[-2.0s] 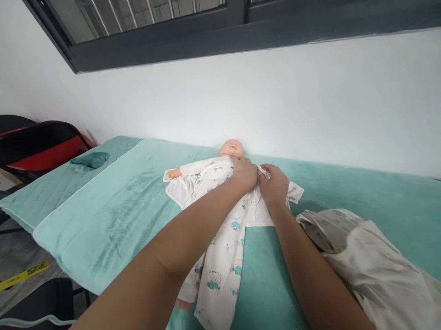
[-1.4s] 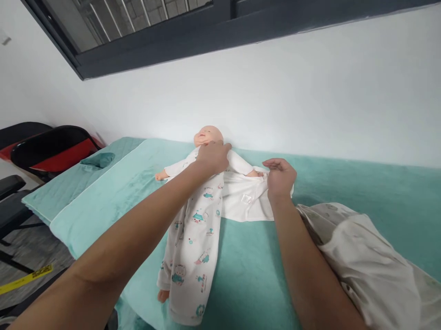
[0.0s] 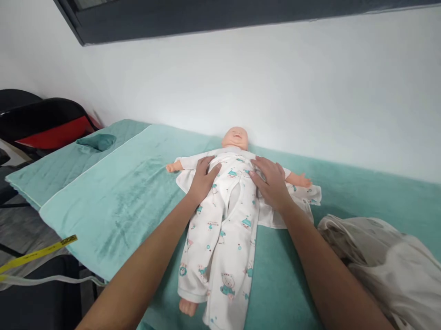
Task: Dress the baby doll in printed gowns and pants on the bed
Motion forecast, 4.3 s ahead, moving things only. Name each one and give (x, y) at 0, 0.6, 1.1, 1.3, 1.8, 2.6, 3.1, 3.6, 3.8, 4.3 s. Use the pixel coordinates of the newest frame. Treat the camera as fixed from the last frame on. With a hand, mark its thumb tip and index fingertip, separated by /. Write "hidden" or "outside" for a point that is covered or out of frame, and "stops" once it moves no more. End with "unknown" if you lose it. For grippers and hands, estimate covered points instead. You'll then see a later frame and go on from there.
white pants with teal print: (224, 234) (203, 237) (197, 251) (197, 256) (197, 263) (199, 266) (191, 286) (194, 319) outside hidden
left hand: (218, 165)/(215, 158) (219, 170)/(210, 178) (218, 172)/(204, 183) (217, 172)/(204, 184) (208, 213)/(206, 194) (204, 227)/(201, 210) (198, 259)/(204, 214) (207, 300)/(212, 243) (192, 317)/(209, 272) outside
right hand: (252, 173)/(250, 164) (246, 175)/(255, 177) (252, 186)/(267, 195) (245, 198)/(256, 204) (238, 219)/(249, 220) (235, 226)/(247, 223) (234, 248)/(242, 225) (227, 291)/(240, 248) (236, 308)/(241, 282) outside

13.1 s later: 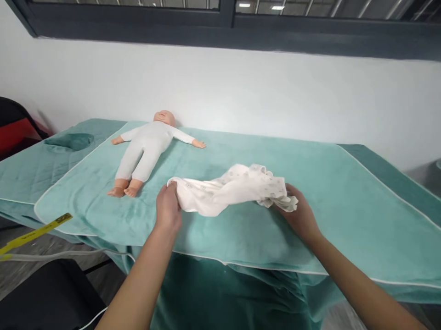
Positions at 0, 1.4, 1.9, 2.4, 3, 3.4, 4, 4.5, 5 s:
cream printed gown: (214, 192) (166, 196) (184, 146) (208, 138) (198, 196) (200, 188) (213, 185) (215, 190) (220, 177)
cream printed pants: (276, 192) (322, 204) stops
left hand: (177, 182)/(178, 183) (145, 156)/(158, 154) (154, 66)/(189, 80) (144, 162)/(147, 148) (184, 192)/(191, 180) (197, 171)/(203, 167) (172, 160)/(183, 147) (208, 152)/(212, 153) (182, 149)/(171, 146)
right hand: (276, 203)/(285, 188) (182, 191)/(183, 172) (196, 165)/(211, 135) (249, 79)/(245, 37) (204, 194)/(203, 188) (208, 176)/(209, 172) (240, 179)/(236, 171) (259, 195)/(259, 176) (271, 151)/(259, 147)

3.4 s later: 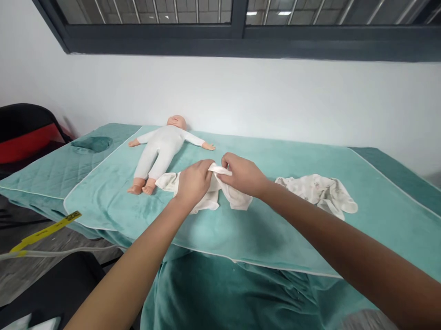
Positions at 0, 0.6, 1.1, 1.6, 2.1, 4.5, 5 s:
cream printed gown: (212, 186) (224, 183) (229, 186) (232, 176) (228, 180) (235, 184) (238, 173)
left hand: (210, 170)/(215, 167) (189, 159)/(198, 148) (224, 152)/(226, 154) (200, 150)/(189, 147) (213, 291)/(218, 285) (209, 202)/(213, 190) (203, 149)/(205, 146)
right hand: (220, 175)/(221, 171) (251, 179)/(246, 171) (269, 194)/(268, 177) (280, 153)/(269, 149) (231, 185)/(226, 178) (262, 164)/(263, 171) (279, 160)/(280, 160)

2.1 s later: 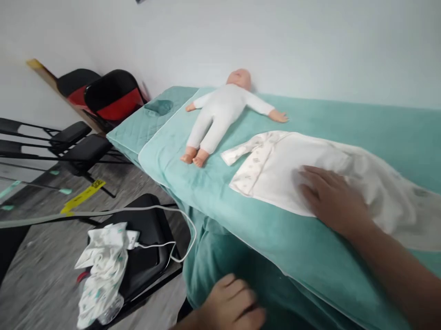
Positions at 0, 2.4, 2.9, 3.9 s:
cream printed gown: (303, 174) (309, 181) (324, 169) (307, 170)
left hand: (251, 304)/(258, 301) (268, 201)/(279, 186) (273, 122)/(276, 116) (285, 163)/(285, 155)
right hand: (308, 184)/(301, 170) (398, 164)/(388, 176) outside (313, 163)/(312, 153)

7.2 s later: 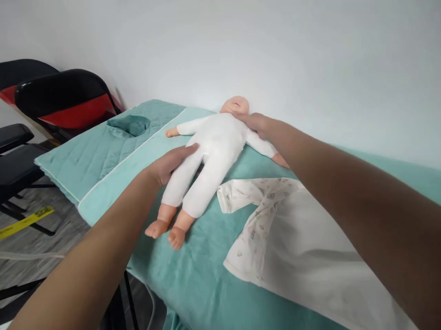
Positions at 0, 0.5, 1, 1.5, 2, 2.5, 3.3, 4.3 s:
baby doll: (216, 144) (292, 148) (428, 315) (383, 290) outside (426, 320) (384, 288) (359, 279)
cream printed gown: (310, 238) (310, 238) (310, 238) (255, 213) (267, 222) (273, 231) (296, 230) (311, 247)
left hand: (201, 147)/(204, 156) (289, 166)/(275, 155) outside/(365, 280) (290, 240)/(295, 222) (258, 198)/(259, 198) (333, 227)/(315, 211) outside unknown
right hand: (232, 114)/(240, 124) (330, 79)/(308, 112) (410, 207)/(390, 186) (275, 211)/(276, 202) (297, 215)/(291, 201) (314, 208)/(306, 202) outside/(398, 243) (425, 284)/(394, 240)

